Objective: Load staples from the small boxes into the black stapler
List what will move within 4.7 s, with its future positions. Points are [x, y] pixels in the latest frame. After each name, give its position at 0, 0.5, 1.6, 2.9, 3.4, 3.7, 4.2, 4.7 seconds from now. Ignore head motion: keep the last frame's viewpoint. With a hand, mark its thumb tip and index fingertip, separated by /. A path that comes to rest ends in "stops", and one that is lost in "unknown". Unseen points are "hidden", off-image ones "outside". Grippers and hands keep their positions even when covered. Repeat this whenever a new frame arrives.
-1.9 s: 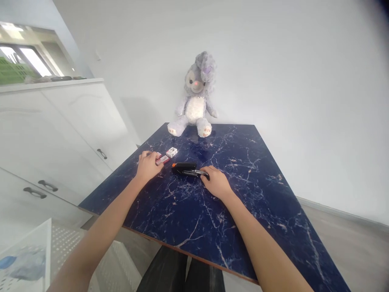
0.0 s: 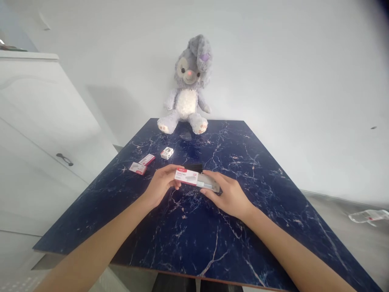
black stapler with orange tip: [193, 168] [193, 168] [193, 168] [193, 168] [193, 168] [193, 168] [192, 172] [194, 179]
red and white staple box: [187, 177] [191, 177] [190, 174] [201, 191] [199, 196] [166, 155] [163, 161] [160, 167]
silver strip of staples: hidden hidden hidden hidden hidden [212, 184] [227, 171] [220, 169]
left hand: [181, 171]/[185, 169] [186, 175]/[188, 170] [183, 173]/[186, 169] [194, 189]/[201, 185] [195, 206]/[202, 192] [163, 157]/[162, 152] [175, 169]/[175, 160] [181, 182]/[185, 171]
right hand: [205, 190]/[202, 171] [209, 185]/[205, 181] [219, 170]/[218, 176] [208, 188]/[206, 194] [204, 204]/[207, 204] [208, 188]/[203, 182] [221, 167]/[221, 167] [216, 171]/[216, 174]

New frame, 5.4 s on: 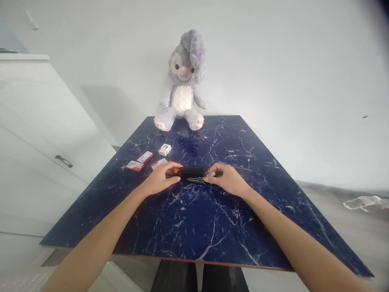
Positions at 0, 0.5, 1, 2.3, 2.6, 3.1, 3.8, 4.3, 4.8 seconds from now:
black stapler with orange tip: [191, 174] [191, 175] [190, 174] [190, 174] [190, 174] [191, 174] [203, 186] stops
red and white staple box: [159, 164] [159, 164] [159, 164] [159, 164] [159, 164] [159, 164] [167, 168] [191, 191] [192, 199]
left hand: [180, 179]/[183, 168] [179, 178]/[183, 169] [180, 179]/[183, 169] [180, 179]/[181, 164] [180, 179]/[181, 165] [182, 180]/[182, 167] [173, 168]/[174, 164] [196, 205]/[199, 173] [157, 161]/[148, 148]
right hand: [205, 179]/[209, 176] [205, 183]/[213, 180] [224, 173]/[229, 179] [206, 177]/[219, 187] [206, 177]/[219, 186] [205, 175]/[218, 184] [214, 167]/[219, 179] [212, 169]/[216, 180] [214, 167]/[218, 177]

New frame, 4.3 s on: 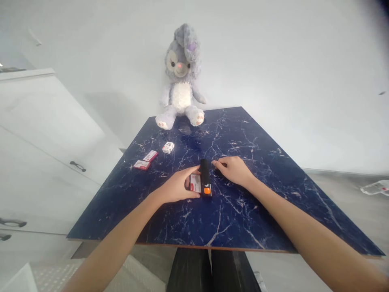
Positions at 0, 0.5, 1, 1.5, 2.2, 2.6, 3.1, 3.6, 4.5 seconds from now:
red and white staple box: [194, 183] [195, 192] stops
red and white staple box: [142, 165] [144, 159] [147, 155] [182, 172] [184, 175] [190, 179] [196, 185] stops
red and white staple box: [150, 157] [151, 157] [151, 157] [186, 177] [186, 182] [192, 188] [197, 194] stops
small white box with dark print: [168, 147] [168, 147] [168, 147] [168, 147] [168, 147] [168, 147] [168, 147] [169, 148] [195, 169]
left hand: [200, 196]/[201, 165] [160, 158]/[151, 146] [150, 160]/[149, 146] [184, 184]/[182, 174] [186, 189]/[185, 175] [192, 192]/[186, 176] [200, 199]/[194, 184] [172, 149]/[171, 142] [191, 179]/[190, 151]

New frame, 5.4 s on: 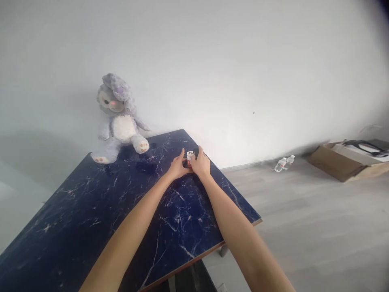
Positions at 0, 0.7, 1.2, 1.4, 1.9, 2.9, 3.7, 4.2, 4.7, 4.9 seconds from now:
left hand: [193, 171]/[183, 147] [196, 169]/[183, 151] [188, 175]/[185, 169] [155, 177]/[157, 182] [128, 171]/[129, 174] [114, 166]/[127, 171] [105, 181]/[119, 181] [131, 166]/[129, 159] [117, 185]/[118, 179] [124, 186]/[126, 180]
right hand: [195, 155]/[199, 146] [195, 150]/[193, 145] [197, 150]/[194, 159] [169, 169]/[174, 176] [136, 174]/[141, 176] [145, 169]/[149, 167] unknown

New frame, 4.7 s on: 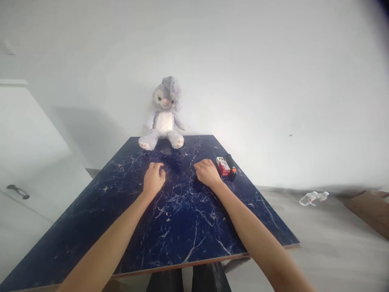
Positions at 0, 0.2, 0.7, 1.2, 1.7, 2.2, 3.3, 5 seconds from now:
black stapler with orange tip: [231, 165] [230, 164] [228, 160] [201, 162] [146, 166] [139, 171] [137, 175] [137, 179]
red and white staple box: [225, 174] [224, 174] [222, 173] [199, 179] [133, 188] hidden hidden hidden
red and white staple box: [224, 167] [223, 167] [221, 167] [198, 171] [134, 180] [129, 175] stops
red and white staple box: [225, 171] [224, 171] [222, 171] [199, 176] [133, 186] [126, 181] hidden hidden
small white box with dark print: [220, 161] [220, 161] [218, 160] [192, 165] [141, 169] [137, 166] [141, 165] [141, 169]
left hand: [162, 170]/[163, 164] [168, 172]/[169, 167] [172, 175]/[174, 172] [132, 176]/[136, 174] [126, 169]/[129, 167] [134, 186]/[129, 166] [132, 184]/[127, 166] [124, 173]/[127, 169]
right hand: [198, 168]/[196, 167] [220, 157]/[222, 150] [225, 160]/[226, 158] [200, 164]/[199, 160] [142, 166]/[153, 160] [147, 173]/[145, 159] [148, 159]/[144, 156] unknown

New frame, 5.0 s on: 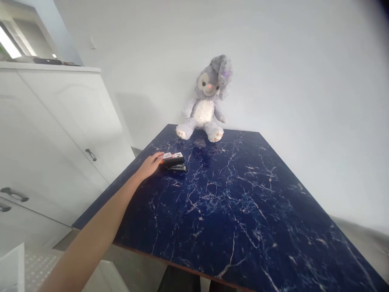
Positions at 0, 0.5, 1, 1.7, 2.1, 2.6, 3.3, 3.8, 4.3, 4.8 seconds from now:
red and white staple box: [167, 155] [167, 155] [167, 155] [167, 155] [169, 155] [164, 155] [156, 146] [215, 169] [212, 173] [214, 177]
silver strip of staples: hidden hidden hidden hidden hidden hidden [207, 167] [225, 170] [220, 170] hidden
left hand: [164, 157]/[166, 153] [164, 157]/[166, 154] [163, 158]/[165, 151] [164, 158]/[163, 149] [164, 159]/[164, 149] [162, 157]/[160, 149] [154, 148]/[153, 144] [205, 169]/[207, 163] [201, 171]/[202, 170] [204, 172]/[204, 171]

